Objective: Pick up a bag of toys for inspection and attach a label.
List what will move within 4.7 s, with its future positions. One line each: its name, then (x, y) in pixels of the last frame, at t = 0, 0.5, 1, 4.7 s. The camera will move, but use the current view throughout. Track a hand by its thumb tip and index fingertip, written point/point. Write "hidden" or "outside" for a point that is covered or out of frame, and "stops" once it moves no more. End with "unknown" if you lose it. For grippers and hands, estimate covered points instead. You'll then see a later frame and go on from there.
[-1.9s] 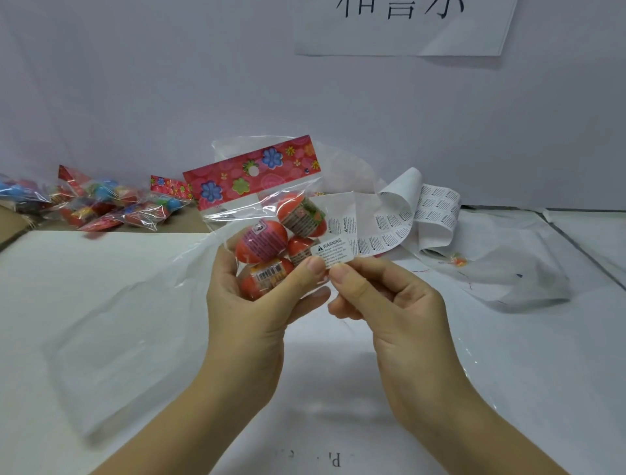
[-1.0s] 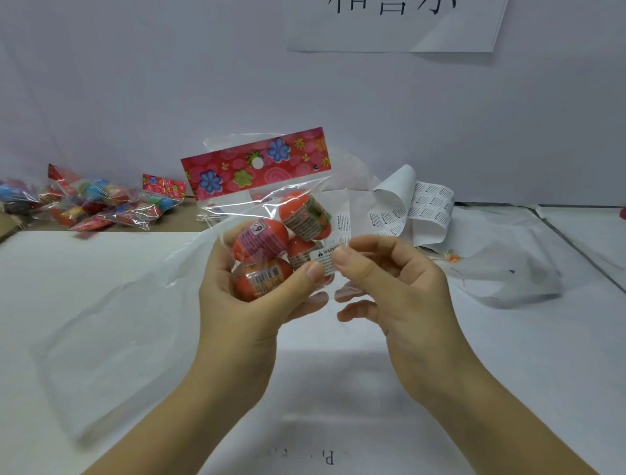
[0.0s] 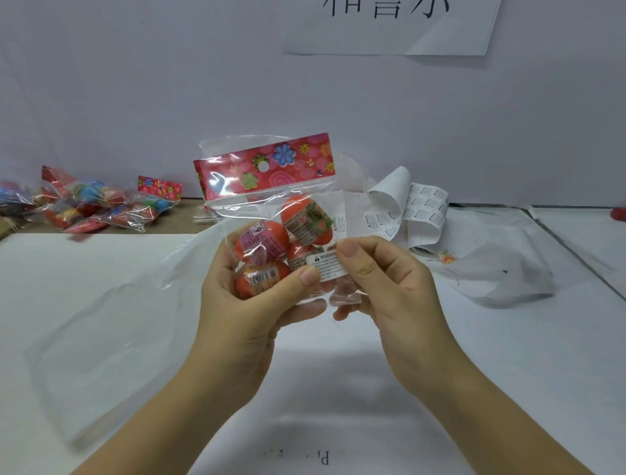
right hand: (346, 249)/(321, 254) (345, 238)/(324, 248) (339, 262)/(322, 247) unknown

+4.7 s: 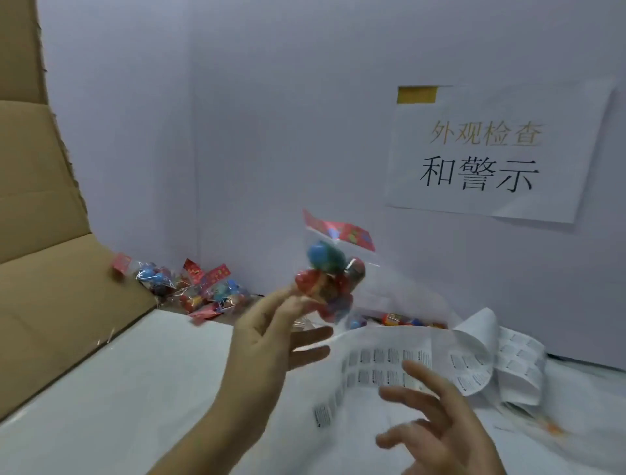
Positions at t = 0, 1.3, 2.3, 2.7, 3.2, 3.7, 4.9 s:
long white strip of labels: (367, 367) (368, 330) (388, 356) (400, 369) (395, 368) (400, 376) (390, 371)
white warning label: hidden (367, 406) hidden hidden hidden hidden (406, 448)

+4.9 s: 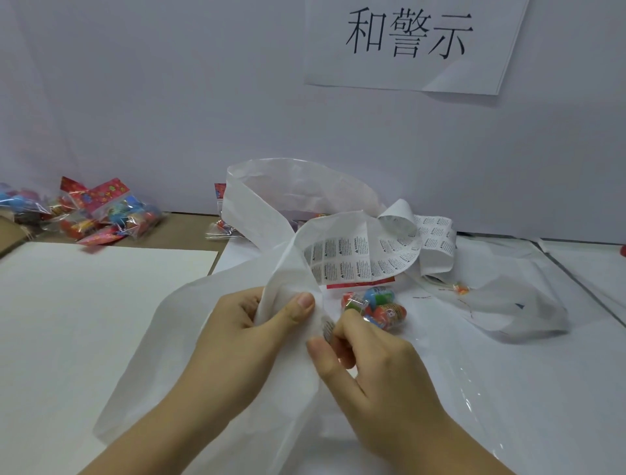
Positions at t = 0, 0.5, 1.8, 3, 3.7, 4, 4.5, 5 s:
bag of red and blue toy eggs: (370, 305) (370, 305) (370, 305) (376, 292) (375, 277) (380, 217) (300, 273) (299, 277)
long white strip of labels: (313, 259) (321, 261) (280, 269) stops
white warning label: (328, 326) (325, 316) (349, 332) (369, 297) (469, 179) (492, 110) (403, 246) (413, 247)
left hand: (316, 302)/(320, 314) (318, 303)/(319, 333) (341, 324)/(333, 308) (335, 334)/(341, 314) (340, 310)/(336, 306) (340, 265)/(356, 276) (299, 280)/(318, 266) (292, 269)/(308, 268)
right hand: (312, 338)/(341, 354) (318, 337)/(331, 359) (361, 318)/(369, 341) (361, 303)/(365, 301) (377, 283)/(470, 173) (366, 253)/(429, 133) (360, 278)/(402, 243) (359, 281)/(410, 248)

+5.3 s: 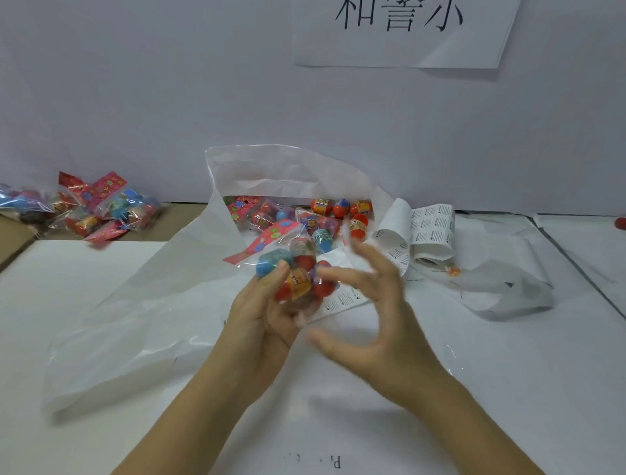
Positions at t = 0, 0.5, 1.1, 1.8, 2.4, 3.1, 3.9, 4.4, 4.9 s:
bag of red and blue toy eggs: (289, 268) (310, 257) (289, 258) (277, 256) (284, 259) (284, 260) (296, 266) (305, 272) (319, 306)
white warning label: (346, 235) (392, 235) (383, 245) (374, 233) (334, 284) (330, 289) (340, 294) (348, 298) (359, 336)
left hand: (294, 261)/(305, 254) (342, 292)/(330, 269) (305, 279)/(309, 261) (321, 301)/(296, 259) (324, 300)/(303, 266) (328, 305)/(300, 264) (337, 308)/(310, 265) (346, 291)/(323, 271) (325, 287)/(342, 285)
right hand: (305, 333)/(345, 238) (344, 280)/(386, 229) (347, 292)/(374, 244) (378, 263)/(376, 235) (349, 284)/(337, 282) (346, 280)/(342, 283) (352, 272)/(352, 267) (359, 275)/(350, 291) (334, 281)/(332, 285)

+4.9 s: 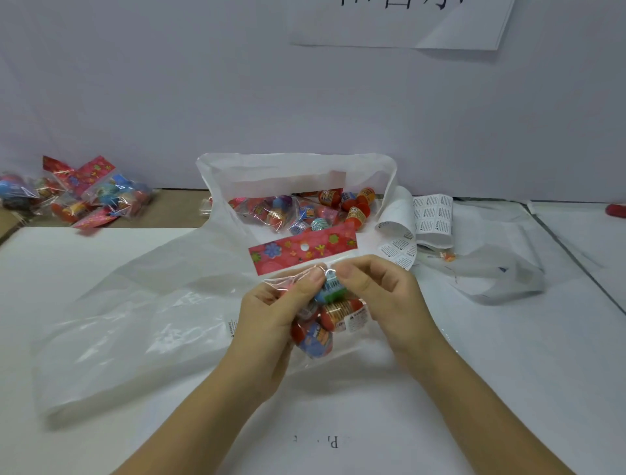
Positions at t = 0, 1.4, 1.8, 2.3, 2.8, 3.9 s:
bag of red and blue toy eggs: (316, 291) (326, 285) (336, 276) (331, 281) (309, 255) (300, 246)
white warning label: (356, 319) (360, 316) (366, 312) (367, 312) (353, 269) hidden
left hand: (322, 271)/(339, 269) (309, 264)/(327, 266) (303, 262)/(315, 257) (296, 262)/(307, 268) (283, 258)/(293, 251) (319, 274)/(314, 251)
right hand: (331, 265)/(328, 269) (339, 269)/(338, 276) (366, 247)/(362, 255) (362, 249)/(356, 256) (330, 282)/(328, 266) (316, 289)/(322, 257)

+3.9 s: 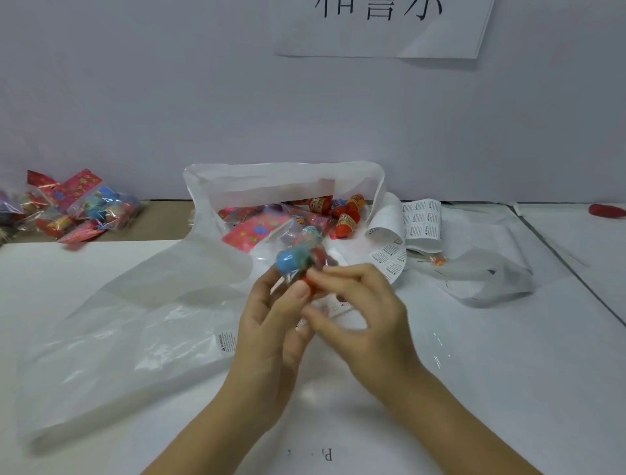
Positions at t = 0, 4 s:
bag of blue and red toy eggs: (96, 200) (213, 163)
left hand: (307, 285)/(304, 260) (161, 164)/(171, 119)
right hand: (305, 299)/(311, 267) (280, 314)/(310, 218)

